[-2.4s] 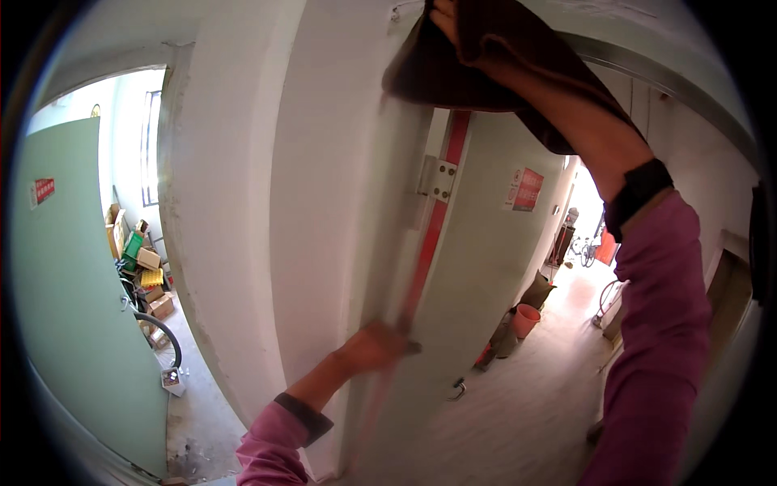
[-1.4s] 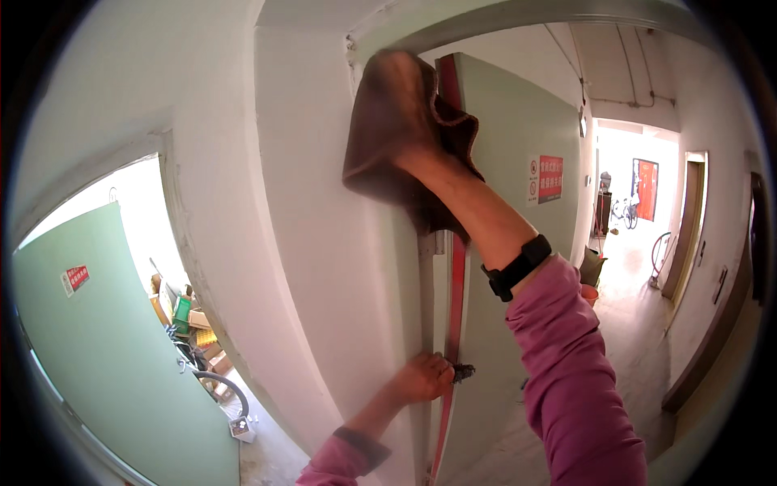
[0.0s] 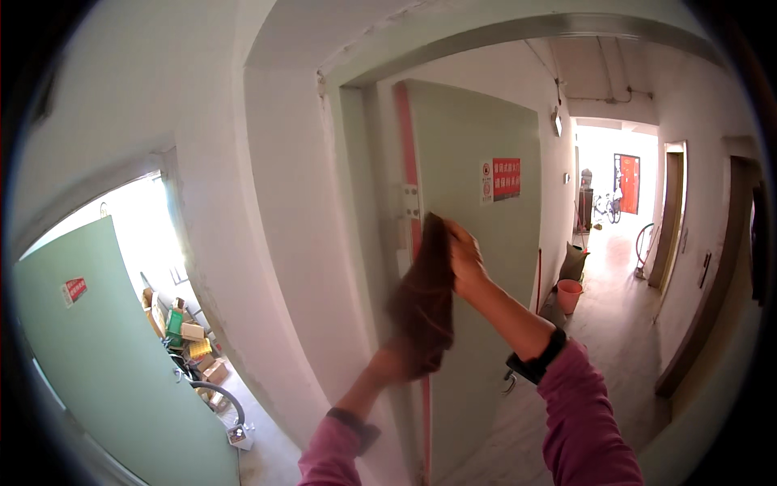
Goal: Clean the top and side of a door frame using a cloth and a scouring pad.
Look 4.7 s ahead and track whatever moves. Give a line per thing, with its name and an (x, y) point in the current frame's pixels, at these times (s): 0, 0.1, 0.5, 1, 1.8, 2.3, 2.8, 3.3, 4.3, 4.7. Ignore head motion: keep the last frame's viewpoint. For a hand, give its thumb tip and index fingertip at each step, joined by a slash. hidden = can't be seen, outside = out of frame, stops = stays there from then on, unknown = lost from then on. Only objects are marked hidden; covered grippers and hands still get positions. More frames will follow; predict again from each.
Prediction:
dark brown cloth: (424, 301) (456, 318) (570, 382) (599, 425) (561, 466) (556, 462) (570, 463) (562, 462) (560, 463) (557, 470)
gray scouring pad: hidden hidden (369, 151) (353, 83) (364, 73) (432, 48) (417, 57) (366, 83) (478, 48) (363, 88)
left hand: (420, 357)/(419, 349) (421, 356)/(419, 346) (377, 160)/(358, 152) (353, 79)/(327, 79) (360, 73)/(334, 75) (419, 54)/(387, 47) (403, 62)/(375, 59) (364, 82)/(344, 77) (466, 49)/(436, 31) (355, 86)/(331, 83)
right hand: (439, 226)/(431, 221) (480, 255)/(469, 248) (585, 348)/(580, 341) (618, 397)/(613, 401) (583, 438)/(580, 438) (578, 437)/(573, 439) (584, 443)/(579, 446) (565, 452)/(554, 460) (579, 441)/(572, 442) (577, 451)/(570, 450)

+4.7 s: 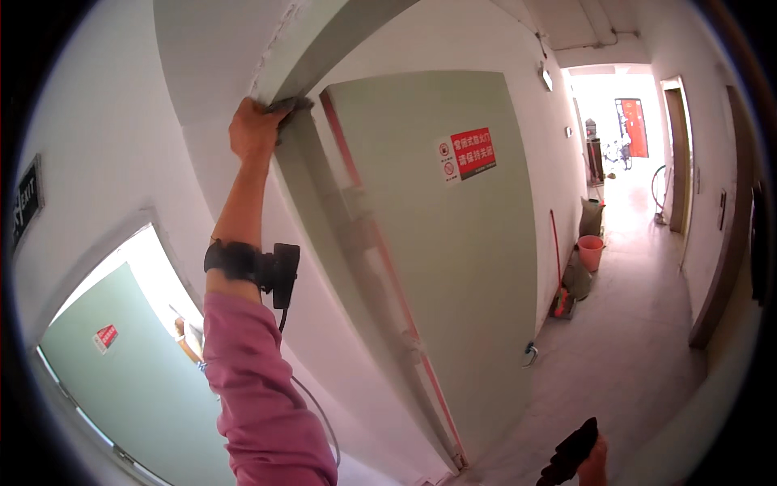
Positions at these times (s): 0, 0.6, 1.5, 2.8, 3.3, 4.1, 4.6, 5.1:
dark brown cloth: (569, 453) (544, 430) (491, 244) (310, 143) outside (577, 18) (394, 70) hidden
gray scouring pad: (291, 108) (395, 293) (397, 306) (412, 306) (399, 299) (396, 301) (401, 297) (398, 289)
left hand: (283, 109)/(261, 113) (376, 295)/(360, 289) (387, 309)/(378, 301) (402, 314)/(394, 301) (384, 305)/(378, 300) (384, 304)/(375, 302) (389, 304)/(378, 299) (387, 292)/(392, 282)
right hand: (590, 432)/(582, 431) (572, 401)/(559, 398) (491, 266)/(496, 238) (306, 113)/(298, 97) outside outside (357, 73)/(326, 60) unknown

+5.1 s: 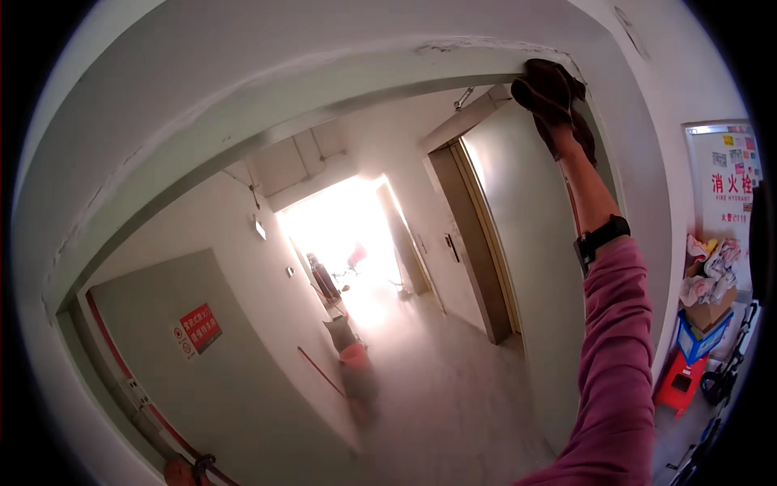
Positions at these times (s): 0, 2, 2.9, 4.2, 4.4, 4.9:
dark brown cloth: (550, 95) (119, 446) outside outside outside outside
right hand: (517, 90)/(519, 65) (112, 442)/(96, 409) outside (154, 450)/(152, 459) outside outside

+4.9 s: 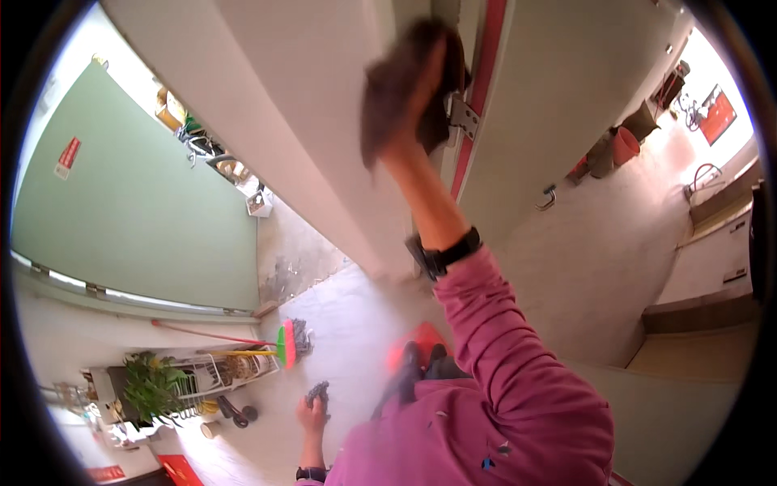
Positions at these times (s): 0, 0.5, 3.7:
dark brown cloth: (407, 87) (411, 209) hidden
left hand: (317, 394)/(318, 393) (305, 382)/(303, 379) (498, 307)/(500, 307)
right hand: (422, 62)/(406, 51) (422, 200)/(412, 188) unknown

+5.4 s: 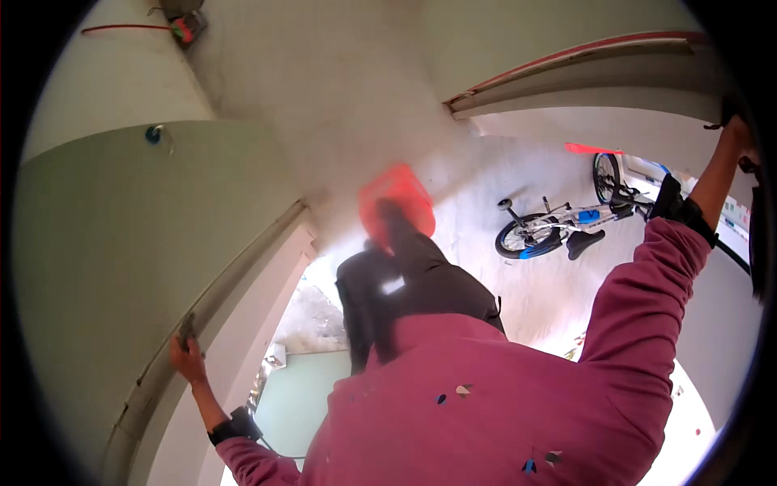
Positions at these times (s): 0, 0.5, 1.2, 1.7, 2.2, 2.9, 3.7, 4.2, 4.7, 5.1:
dark brown cloth: hidden hidden (663, 67) (637, 55) (539, 114) (547, 129) (470, 144) (457, 137) stops
gray scouring pad: (186, 329) hidden hidden hidden (377, 228) (504, 150) (450, 159) (439, 154) stops
left hand: (189, 333)/(185, 335) (193, 331)/(186, 329) (316, 324)/(311, 315) (337, 308)/(329, 300) (377, 231)/(371, 237) (496, 150)/(510, 128) (458, 151)/(461, 145) (443, 145)/(446, 140) stops

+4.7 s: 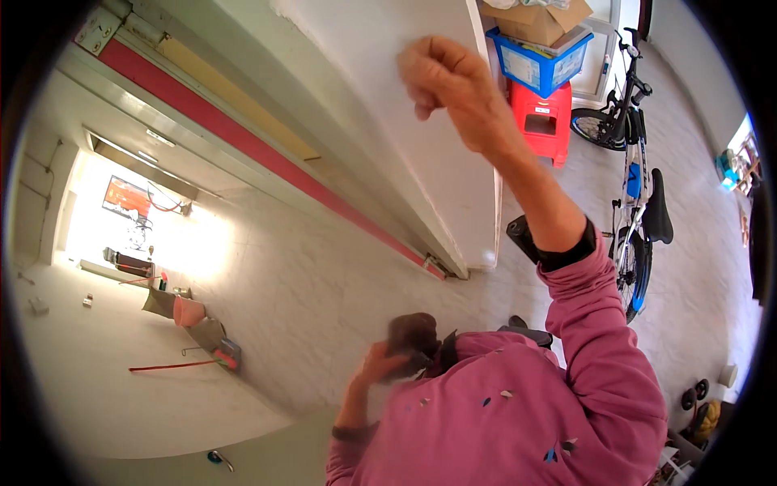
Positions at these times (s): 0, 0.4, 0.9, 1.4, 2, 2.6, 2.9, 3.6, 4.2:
dark brown cloth: (413, 334) (418, 330) (414, 327) (409, 324) (408, 322) (407, 319) (403, 327) (396, 327) (393, 328)
gray scouring pad: (410, 364) (417, 360) (414, 355) (412, 351) (410, 350) (408, 348) (406, 352) (401, 351) (400, 351)
right hand: (408, 59)/(406, 77) (385, 150)/(383, 134) (381, 142)/(380, 132) (383, 137)/(387, 129) (378, 133)/(386, 128) (370, 121)/(380, 117) (362, 111)/(372, 101) (365, 104)/(372, 96) (359, 92)/(367, 82)

